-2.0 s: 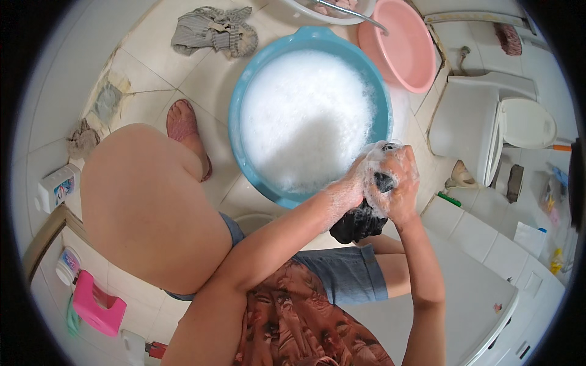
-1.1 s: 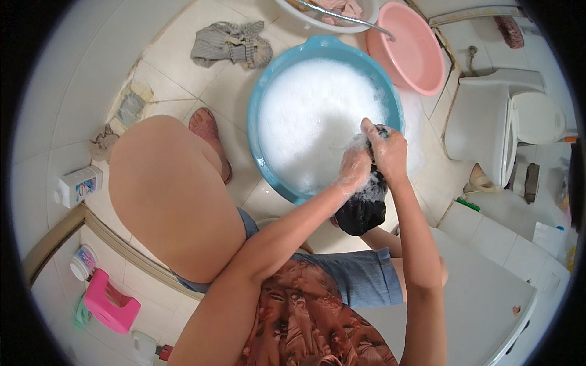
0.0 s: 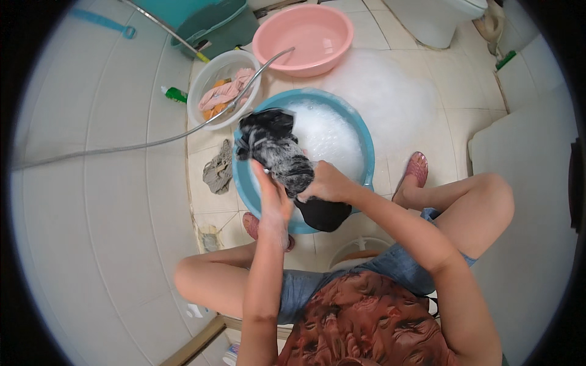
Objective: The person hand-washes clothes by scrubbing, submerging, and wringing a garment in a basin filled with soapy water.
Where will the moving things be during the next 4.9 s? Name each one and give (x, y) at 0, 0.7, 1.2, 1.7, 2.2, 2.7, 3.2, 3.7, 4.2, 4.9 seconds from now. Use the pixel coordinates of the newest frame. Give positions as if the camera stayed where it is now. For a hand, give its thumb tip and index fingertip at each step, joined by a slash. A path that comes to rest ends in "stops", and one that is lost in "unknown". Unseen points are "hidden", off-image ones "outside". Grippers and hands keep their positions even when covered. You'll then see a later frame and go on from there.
wet black garment: (287, 165) (261, 169) (277, 158) (274, 146) (218, 98) (213, 91) stops
black underwear: hidden hidden hidden hidden hidden hidden hidden (280, 162) (294, 193) (301, 178)
left hand: (266, 157)/(287, 148) (262, 151)/(263, 148) (276, 146)/(279, 142) (270, 140)/(274, 135) (188, 85)/(202, 80) (298, 169)/(290, 162) (320, 187)/(321, 183) (234, 156)/(245, 141) (284, 171)/(297, 169) (283, 161)/(294, 155)
right hand: (303, 197)/(306, 185) (292, 185)/(306, 143) (302, 190)/(299, 170) (297, 189)/(296, 184) (306, 185)/(303, 181) (320, 181)/(320, 177) (333, 187)/(331, 177) (312, 181)/(314, 155) (296, 219)/(298, 196) (307, 186)/(298, 173)

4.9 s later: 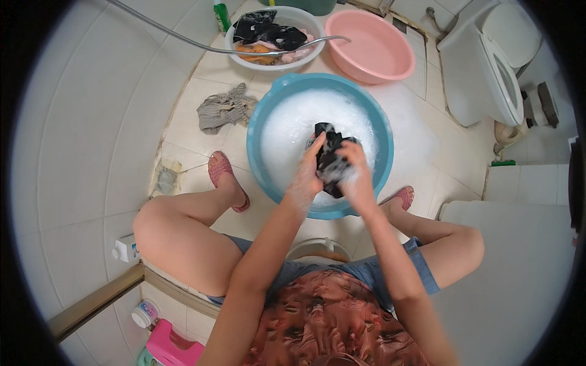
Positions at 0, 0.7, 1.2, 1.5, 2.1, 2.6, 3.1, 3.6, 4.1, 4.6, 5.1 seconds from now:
black underwear: (331, 160) (318, 146) (315, 162) (313, 174) (337, 164) (326, 173) (330, 165) (349, 157) (358, 136) (356, 116) (359, 116)
left hand: (320, 136)/(330, 136) (284, 147)/(281, 146) (310, 161)/(322, 164) (303, 155)/(321, 154) (333, 169)/(335, 156) (320, 158)/(328, 162) (308, 127)/(321, 143) (336, 155)/(334, 135) (325, 142)/(327, 132) (302, 86)/(301, 81) (311, 102)/(305, 91)
right hand: (336, 170)/(336, 155) (352, 151)/(350, 131) (326, 170)/(328, 171) (299, 194)/(301, 180) (355, 136)/(337, 143) (327, 158)/(330, 165) (350, 144)/(359, 147) (366, 130)/(384, 133) (407, 94)/(407, 89) (443, 87)/(435, 83) (429, 106)/(421, 93)

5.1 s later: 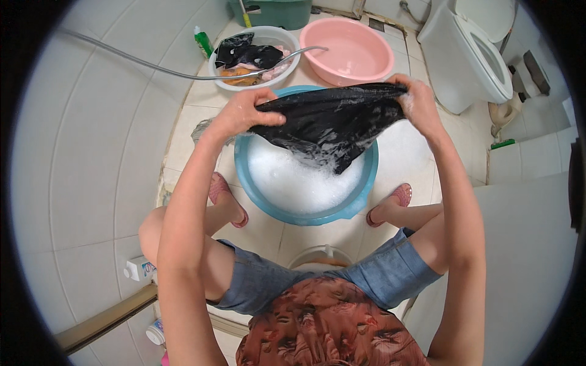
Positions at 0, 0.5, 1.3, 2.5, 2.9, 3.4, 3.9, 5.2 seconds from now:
black underwear: (330, 121) (353, 78) (331, 168) (323, 160) (324, 170) (305, 171) (305, 167) (308, 173)
left hand: (282, 115)/(276, 106) (269, 38)/(277, 34) (316, 166)/(335, 174) (319, 147)/(325, 146) (321, 163)/(329, 163) (311, 158)/(318, 160) (314, 155)/(322, 157) (305, 169)/(313, 164)
right hand: (400, 98)/(389, 87) (458, 65)/(446, 39) (332, 172)/(334, 162) (338, 146)/(338, 145) (337, 168)/(331, 159) (308, 182)/(315, 180) (307, 177)/(313, 177) (296, 188)/(304, 184)

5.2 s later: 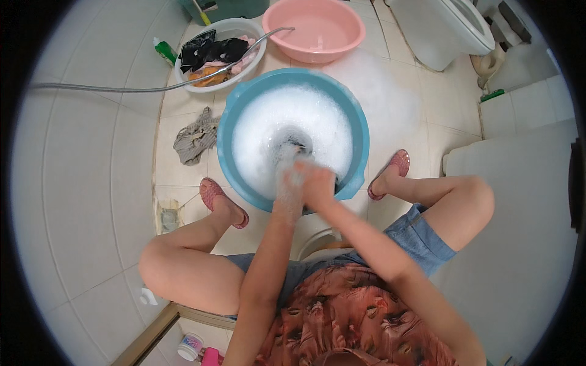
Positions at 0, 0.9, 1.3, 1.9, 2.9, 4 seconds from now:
black underwear: (296, 160) (319, 151) (290, 165) (288, 154) (323, 144) (303, 180)
left hand: (292, 157)/(300, 149) (309, 161)/(292, 150) (296, 157)/(306, 146) (304, 157)/(304, 149) (312, 153)/(311, 150) (274, 152)/(266, 149)
right hand: (287, 178)/(294, 173) (327, 111)/(321, 109) (286, 185)/(290, 168) (283, 161)/(291, 157) (332, 124)/(329, 103) (311, 167)/(307, 166)

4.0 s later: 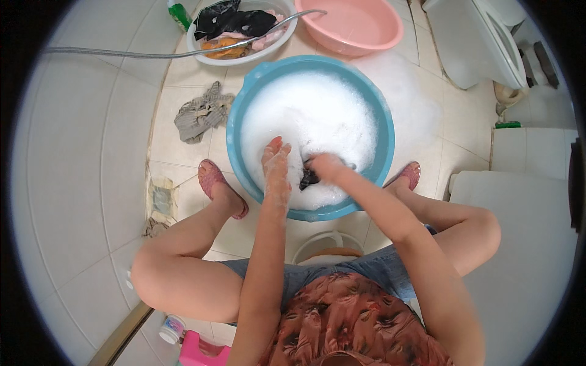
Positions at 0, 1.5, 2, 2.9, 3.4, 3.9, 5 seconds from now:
black underwear: (312, 175) (345, 145) (329, 156) (327, 156) (310, 155) (336, 151) (358, 119)
left hand: (291, 144)/(281, 138) (330, 141)/(326, 141) (327, 144)/(333, 143) (320, 130)/(335, 134) (314, 139)/(326, 136) (335, 137)/(344, 135) (296, 105)/(297, 100)
right hand: (324, 163)/(319, 161) (365, 123)/(368, 123) (353, 161)/(349, 134) (325, 143)/(332, 144) (305, 174)/(309, 171) (355, 138)/(359, 140) (410, 113)/(406, 78)

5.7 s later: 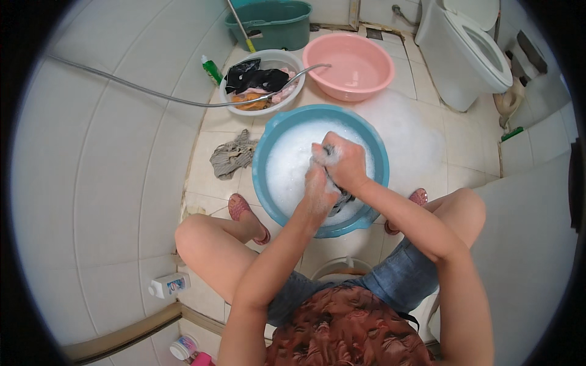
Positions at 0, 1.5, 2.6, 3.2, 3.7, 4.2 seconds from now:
black underwear: (337, 183) (321, 177) (307, 191) (311, 181) (326, 179) (341, 177)
left hand: (328, 163)/(330, 151) (292, 164)/(279, 160) (304, 183)/(313, 179) (307, 165)/(318, 164) (309, 158)/(319, 159) (330, 177)/(325, 174)
right hand: (307, 160)/(318, 161) (333, 153)/(328, 142) (292, 198)/(294, 192) (311, 162)/(315, 166) (333, 167)/(337, 165) (359, 167)/(348, 157)

